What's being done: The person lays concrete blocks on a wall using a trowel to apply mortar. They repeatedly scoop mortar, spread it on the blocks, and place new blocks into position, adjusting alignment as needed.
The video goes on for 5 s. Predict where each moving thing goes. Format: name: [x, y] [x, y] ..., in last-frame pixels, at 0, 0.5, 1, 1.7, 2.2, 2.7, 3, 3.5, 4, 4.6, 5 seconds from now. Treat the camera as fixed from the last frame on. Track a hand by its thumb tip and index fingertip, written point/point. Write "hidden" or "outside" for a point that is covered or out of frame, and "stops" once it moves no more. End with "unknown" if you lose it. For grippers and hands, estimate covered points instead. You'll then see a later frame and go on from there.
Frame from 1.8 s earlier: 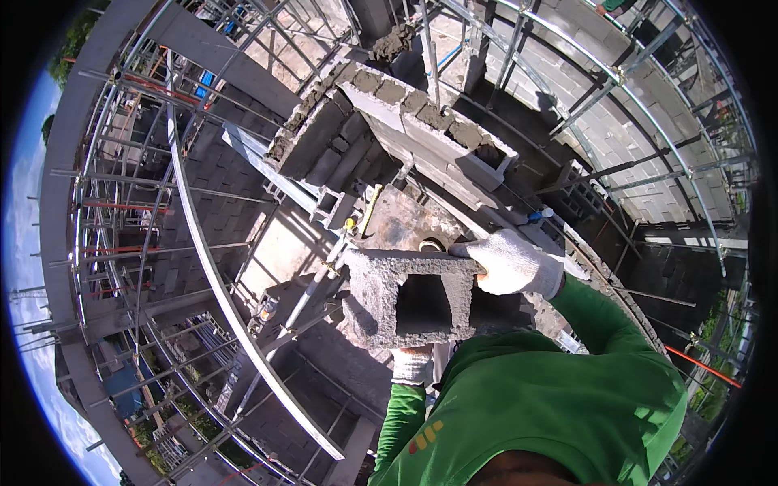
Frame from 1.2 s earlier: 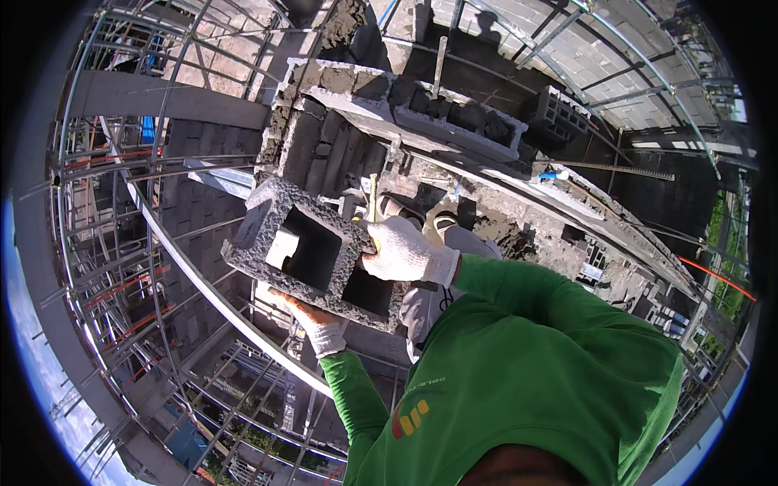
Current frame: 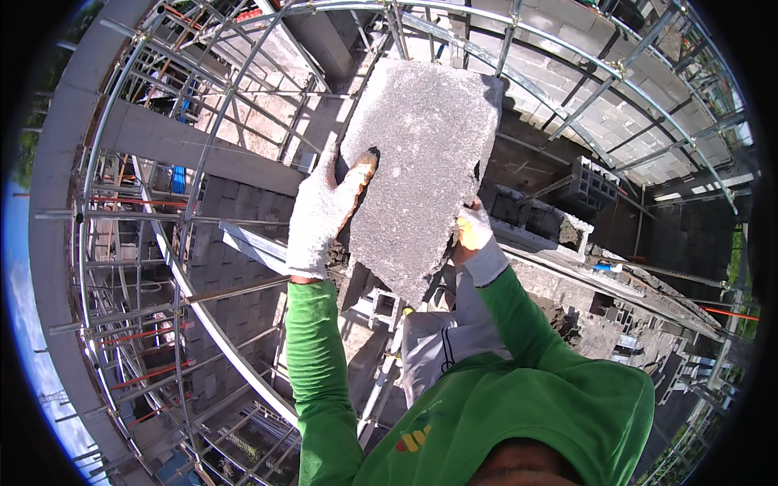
gray hollow concrete block: [417, 170] [427, 57] outside outside outside [397, 14] [403, 38] [406, 79] [394, 87] stops
left hand: [356, 176]/[341, 156] [336, 76]/[357, 67] [335, 7]/[363, 3] [343, 6]/[374, 8] [362, 25]/[375, 18] [345, 49]/[370, 43] [361, 68]/[383, 65] [372, 104]/[387, 101] [368, 104]/[381, 104] [387, 91]/[374, 84] [384, 94]/[376, 93]
right hand: [463, 196]/[453, 196] [447, 65]/[445, 55] outside outside outside [407, 15]/[415, 2] [410, 37]/[417, 41] [412, 79]/[418, 80] [404, 83]/[415, 84] [403, 86]/[416, 86] [402, 94]/[423, 88]

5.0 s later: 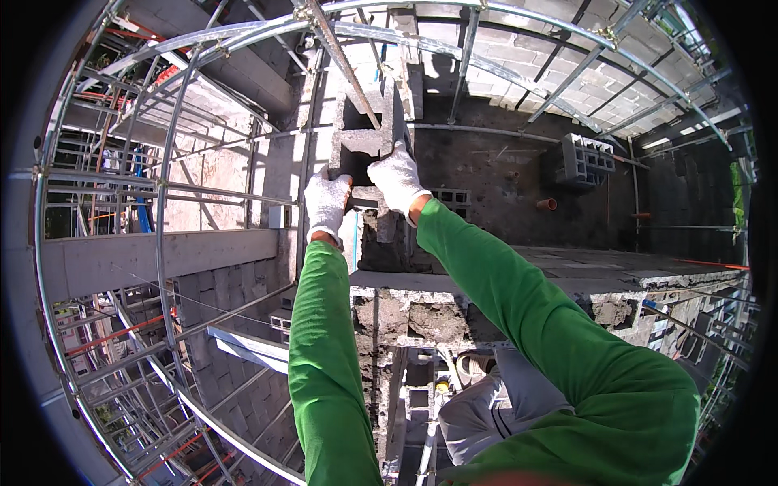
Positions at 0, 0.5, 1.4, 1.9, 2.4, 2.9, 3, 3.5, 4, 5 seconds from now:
left hand: [346, 176]/[333, 170] [348, 178]/[332, 171] [353, 172]/[337, 167] [361, 176]/[342, 164] [355, 179]/[337, 162] [346, 175]/[327, 131] [348, 176]/[328, 134] [345, 174]/[325, 132] [345, 173]/[325, 129] [327, 165]/[338, 171]
right hand: [373, 167]/[400, 143] [373, 165]/[402, 143] [418, 161]/[414, 158] [379, 174]/[391, 153] [377, 177]/[401, 156] [377, 179]/[404, 150] [375, 184]/[399, 151] [433, 157]/[417, 170] [413, 100]/[415, 97] [378, 155]/[404, 116]

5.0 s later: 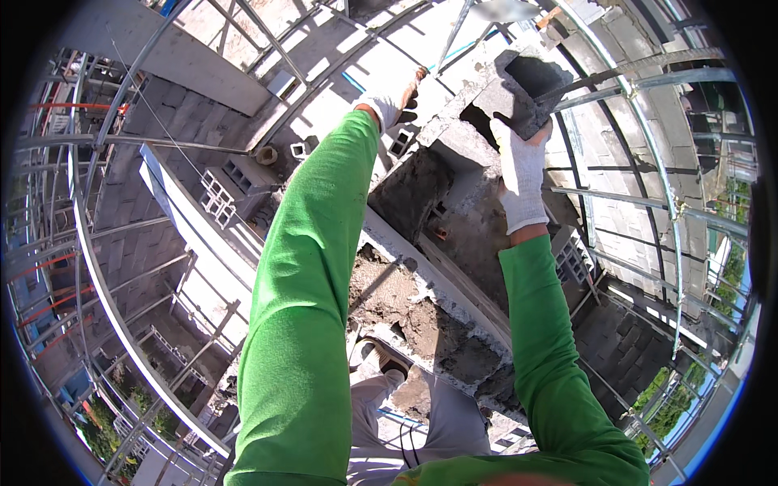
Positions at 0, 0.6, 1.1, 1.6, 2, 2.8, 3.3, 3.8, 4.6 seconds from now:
gray hollow concrete block: [489, 115] [460, 113] [460, 108] [490, 108] [462, 109] [475, 119] [468, 111] [480, 120] [472, 115]
left hand: [421, 74]/[419, 88] [433, 109]/[435, 109] [455, 70]/[461, 67] [508, 30]/[507, 12] [440, 105]/[448, 71] [455, 106]/[464, 77] [456, 106]/[463, 72] [459, 109]/[453, 91] [448, 108]/[452, 77]
right hand: [499, 117]/[544, 111] [483, 129]/[531, 122] [480, 127]/[532, 121] [485, 121]/[523, 117] [531, 43]/[540, 42] [536, 81]/[542, 75] [537, 66]/[538, 61] [541, 70]/[540, 64] [532, 49]/[535, 62]

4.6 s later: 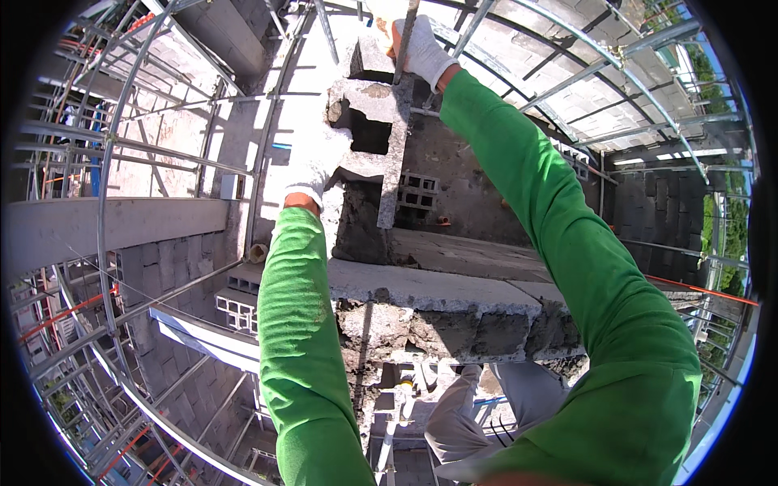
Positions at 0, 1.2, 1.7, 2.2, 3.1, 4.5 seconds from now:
gray hollow concrete block: [370, 124] [373, 119] [371, 111] [363, 107] [399, 123] [354, 115]
left hand: [343, 137]/[330, 107] [328, 109]/[311, 100] [324, 154]/[327, 146] [342, 136]/[320, 104] [461, 427]/[453, 418] [309, 139]/[310, 131]
right hand: [378, 28]/[389, 37] [427, 69]/[423, 95] [351, 127]/[352, 136] [366, 125]/[355, 101] [408, 103]/[403, 91] [365, 137]/[402, 107]

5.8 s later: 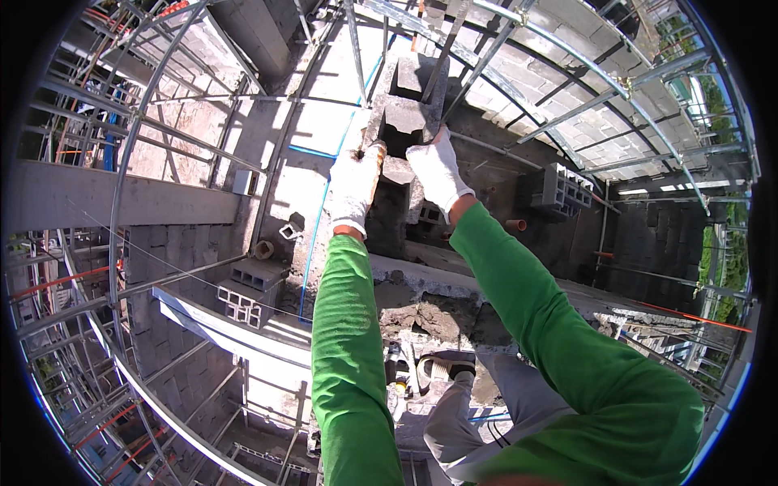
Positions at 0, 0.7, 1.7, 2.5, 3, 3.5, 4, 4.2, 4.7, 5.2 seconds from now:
left hand: [379, 146]/[364, 153] [431, 139]/[391, 133] [369, 145]/[368, 149] [379, 86]/[378, 72] [369, 163]/[358, 142] [424, 181]/[415, 152] [389, 148]/[376, 140] [389, 147]/[376, 140] [387, 142]/[372, 138] [383, 141]/[372, 141]
right hand: [410, 147]/[428, 126] [431, 146]/[438, 129] [409, 162]/[433, 139] [413, 163]/[436, 135] [423, 159]/[436, 128] [426, 155]/[435, 128] [425, 157]/[436, 129] [421, 157]/[433, 128] [413, 152]/[425, 129] [408, 148]/[424, 124]

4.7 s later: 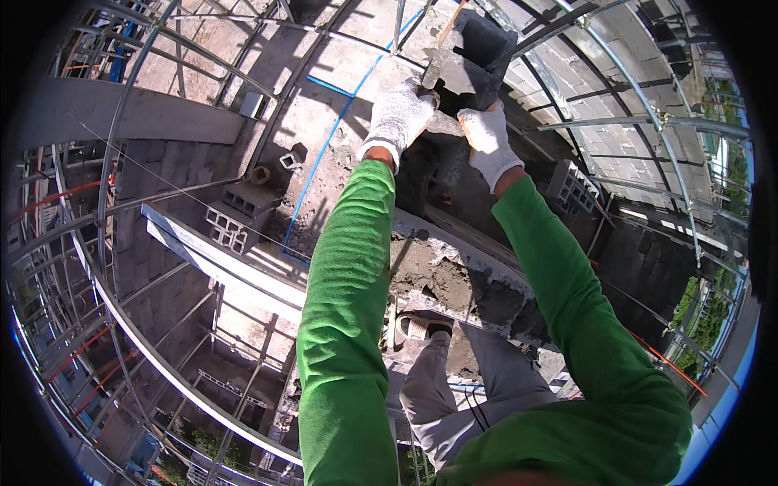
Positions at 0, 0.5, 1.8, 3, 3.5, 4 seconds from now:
left hand: [437, 97]/[420, 88] [433, 95]/[418, 91] [365, 367]/[384, 349] [393, 363]/[387, 349] [358, 352]/[368, 345] [359, 360]/[373, 347]
right hand: [456, 114]/[473, 95] [453, 108]/[472, 90] [450, 249]/[449, 223] [461, 100]/[492, 93] [471, 108]/[501, 88] [470, 109]/[498, 87]

